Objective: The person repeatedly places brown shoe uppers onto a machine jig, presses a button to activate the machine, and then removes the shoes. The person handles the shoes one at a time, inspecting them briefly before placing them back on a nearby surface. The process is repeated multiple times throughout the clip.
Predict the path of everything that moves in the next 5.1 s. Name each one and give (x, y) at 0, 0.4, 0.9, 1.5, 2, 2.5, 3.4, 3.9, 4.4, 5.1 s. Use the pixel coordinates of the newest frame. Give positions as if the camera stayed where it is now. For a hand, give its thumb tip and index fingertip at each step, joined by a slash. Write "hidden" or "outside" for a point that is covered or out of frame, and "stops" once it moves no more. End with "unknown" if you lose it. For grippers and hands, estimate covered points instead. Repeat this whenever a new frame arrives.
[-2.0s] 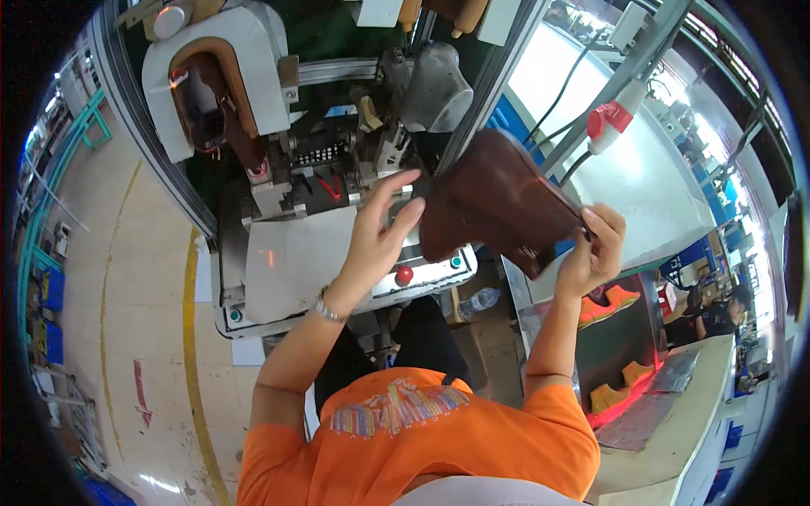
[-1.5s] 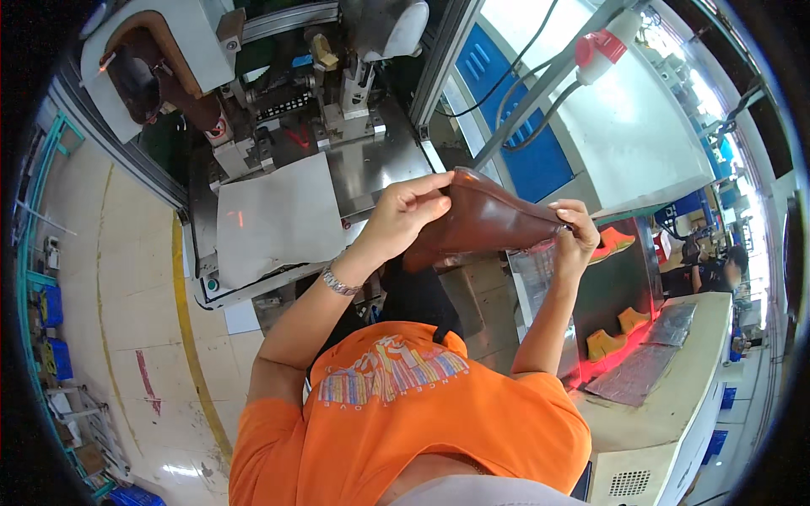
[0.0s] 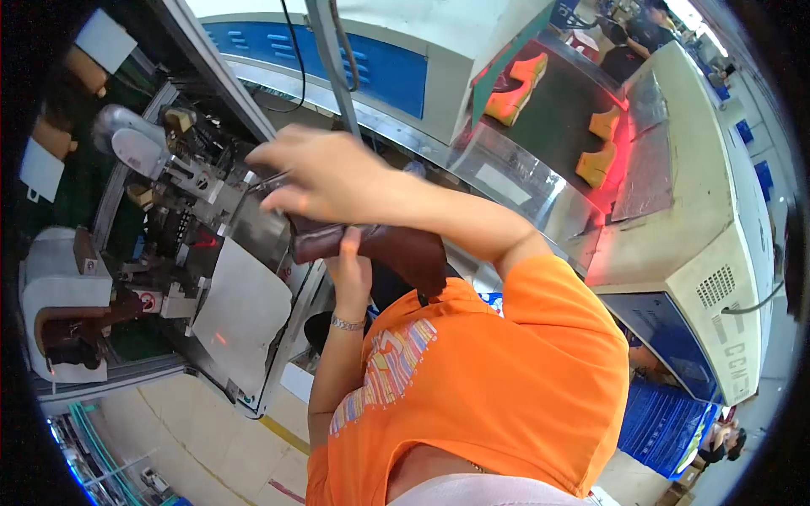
brown leather shoe upper: (373, 247) (392, 219) (556, 117) (564, 85) stops
brown leather shoe upper: hidden hidden hidden (605, 119) (605, 119) (593, 110) (356, 251) (283, 310) (195, 183) (162, 158)
left hand: (356, 227)/(347, 206) (347, 206)/(368, 198) (371, 241)/(380, 239) (353, 254)/(359, 251) (344, 285)/(348, 283) (365, 279)/(372, 276) (299, 201)/(339, 198) (284, 261)/(291, 260) (116, 206)/(111, 183) (131, 175)/(128, 183)
right hand: (291, 186)/(283, 154) (427, 251)/(420, 229) (570, 100)/(575, 103) (502, 191)/(506, 183) (560, 154)/(562, 168) (573, 144)/(572, 144) (423, 189)/(382, 190) (303, 226)/(275, 221) (177, 98)/(171, 102) (198, 111)/(194, 125)

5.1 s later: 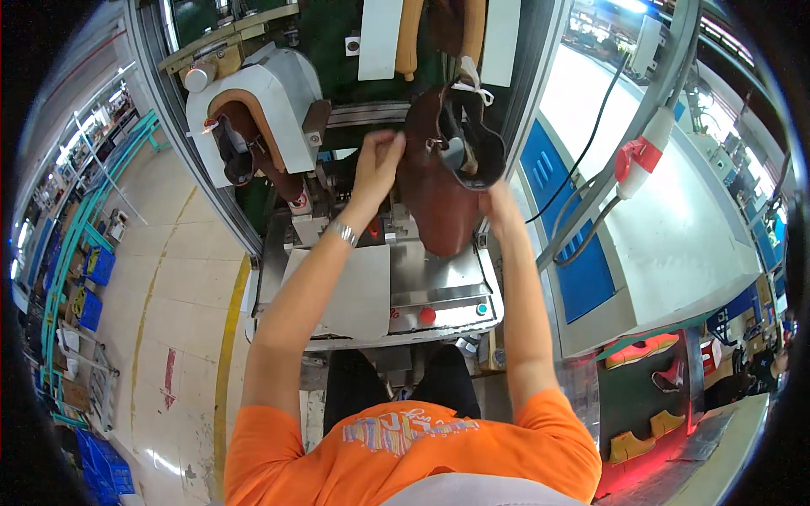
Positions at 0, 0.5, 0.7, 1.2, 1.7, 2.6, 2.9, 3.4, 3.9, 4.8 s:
brown leather shoe upper: (445, 171) (448, 155) (445, 140) (441, 130) (446, 141) (440, 138) (454, 135) (438, 139) stops
brown leather shoe upper: (253, 149) (253, 149) (253, 149) (253, 149) (253, 149) (253, 149) (253, 149) (253, 149) (253, 149) (224, 219)
left hand: (410, 142)/(398, 139) (457, 255)/(464, 218) (448, 244)/(457, 199) (446, 245)/(460, 208) (443, 255)/(457, 215) (441, 248)/(453, 213) (443, 247)/(455, 209) (362, 274)/(366, 249) (257, 226)/(248, 210) (179, 232)/(179, 222)
right hand: (484, 168)/(468, 168) (455, 217)/(443, 200) (460, 206)/(444, 198) unknown

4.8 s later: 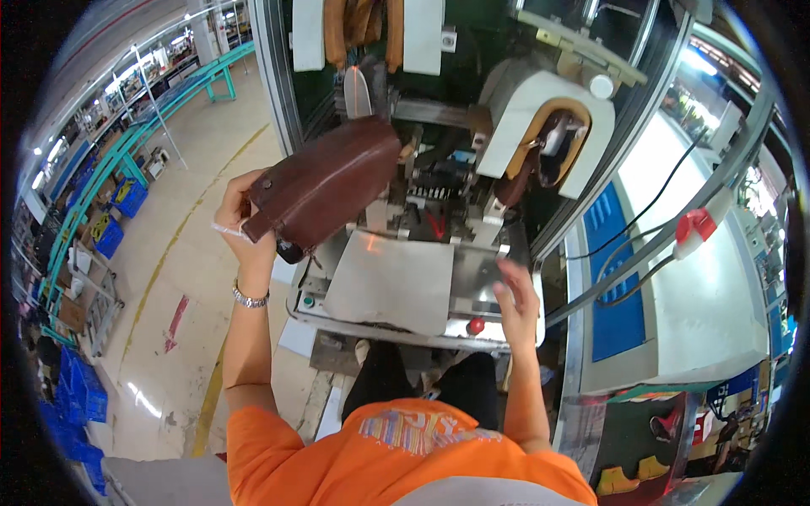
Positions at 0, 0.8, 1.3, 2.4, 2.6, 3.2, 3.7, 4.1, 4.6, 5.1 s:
brown leather shoe upper: (323, 183) (493, 345) (628, 421) (633, 416) stops
brown leather shoe upper: hidden hidden hidden (633, 456) (640, 457) (652, 424) (538, 299) (427, 376) (358, 342) (370, 126)
left hand: (267, 183)/(268, 173) (461, 314)/(479, 304) (490, 360)/(503, 349) (439, 366)/(439, 369) (452, 372)/(452, 375) (603, 385)/(614, 422) (535, 272)/(540, 277) (449, 334)/(447, 329) (336, 308)/(332, 298) (334, 96)/(340, 91)
right hand: (498, 290)/(503, 269) (541, 350)/(529, 349) (643, 426)/(639, 429) (603, 450)/(621, 459) (625, 460)/(628, 462) (687, 460)/(693, 451) (562, 409)/(560, 400) (462, 325)/(439, 305) (410, 288)/(403, 283) (411, 102)/(410, 90)

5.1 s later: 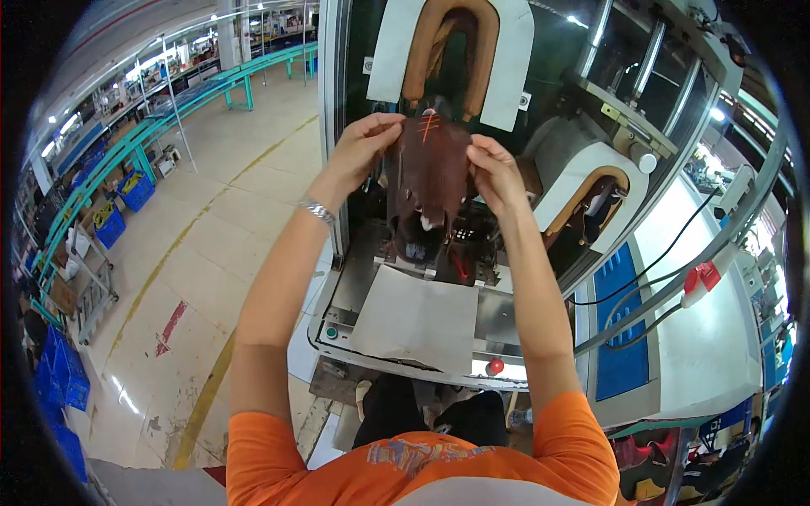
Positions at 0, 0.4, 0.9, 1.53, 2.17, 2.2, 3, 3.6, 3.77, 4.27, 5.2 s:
brown leather shoe upper: (589, 213) (589, 213) (589, 213) (589, 213) (589, 213) (589, 213) (589, 213) (589, 213) (577, 224) (584, 293) outside
brown leather shoe upper: (430, 171) (423, 166) (421, 160) (422, 158) (430, 146) (431, 144) (427, 161) stops
left hand: (397, 134)/(402, 129) (403, 122)/(397, 114) (386, 118)/(385, 108) (412, 189)/(414, 179) (417, 201)/(422, 191) (416, 201)/(422, 191) (358, 244)/(346, 224) (321, 321)/(307, 300) (411, 305)/(413, 281) (596, 355)/(587, 324) (524, 428)/(523, 433)
right hand: (469, 151)/(469, 139) (459, 137)/(458, 130) (463, 135)/(467, 130) (431, 213)/(421, 219) (432, 209)/(423, 214) (432, 209)/(423, 214) (451, 264)/(452, 258) (633, 287)/(647, 268) (622, 260)/(630, 241) (629, 394)/(644, 378) outside

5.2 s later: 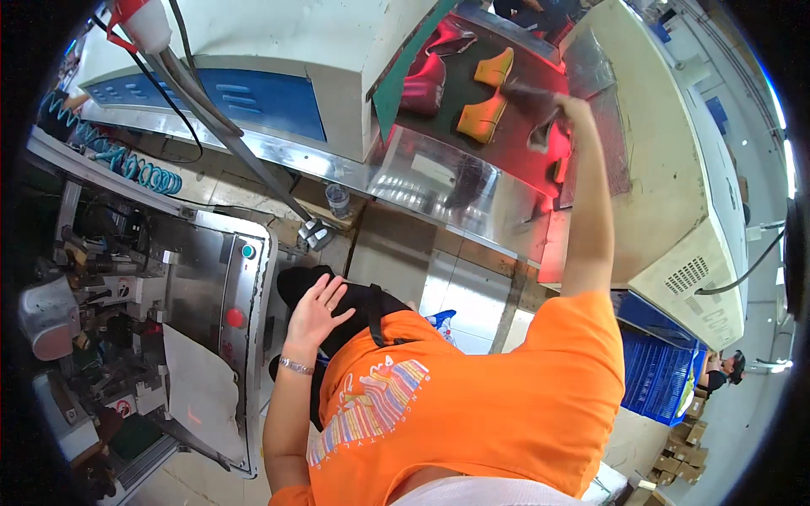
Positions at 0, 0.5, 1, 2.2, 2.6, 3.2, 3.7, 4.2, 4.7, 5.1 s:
brown leather shoe upper: (538, 108) (519, 75) stops
stool with blue cartoon cushion: (440, 323) (440, 323) (435, 325) (393, 363) (375, 373) (379, 372) (380, 378) (397, 392) (469, 399) (495, 392)
left hand: (319, 285)/(330, 275) (291, 330)/(296, 316) (220, 454)/(210, 450) (246, 451)/(235, 455) (237, 449)/(228, 452) (240, 466)/(231, 463) (250, 468)/(240, 460) (330, 376)/(342, 369) (424, 386)/(421, 371) (466, 376)/(466, 369)
right hand: (553, 99)/(551, 104) (473, 167)/(475, 163) (431, 333)/(429, 309) (422, 336)/(449, 319) (413, 337)/(440, 318) (414, 348)/(442, 328) (407, 343)/(424, 321) (421, 342)/(417, 331) (516, 375)/(505, 372) (537, 386)/(529, 381)

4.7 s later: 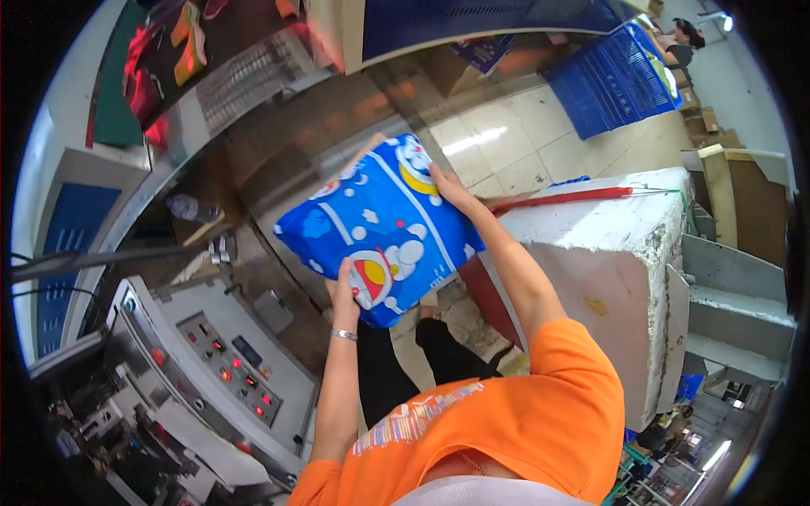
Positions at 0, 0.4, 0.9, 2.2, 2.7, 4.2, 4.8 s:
brown leather shoe upper: outside outside outside outside outside outside (136, 283)
stool with blue cartoon cushion: (380, 230) (432, 200) (427, 218) hidden hidden (406, 223) (406, 223)
left hand: (348, 262)/(342, 253) (394, 216)/(392, 211) (393, 229)/(392, 226) (306, 468)/(314, 469) (292, 490)/(288, 502) (155, 487)/(148, 496) (119, 325)/(132, 287)
right hand: (428, 166)/(427, 177) (480, 160)/(476, 166) (469, 173)/(472, 170) (150, 458)/(145, 463) unknown

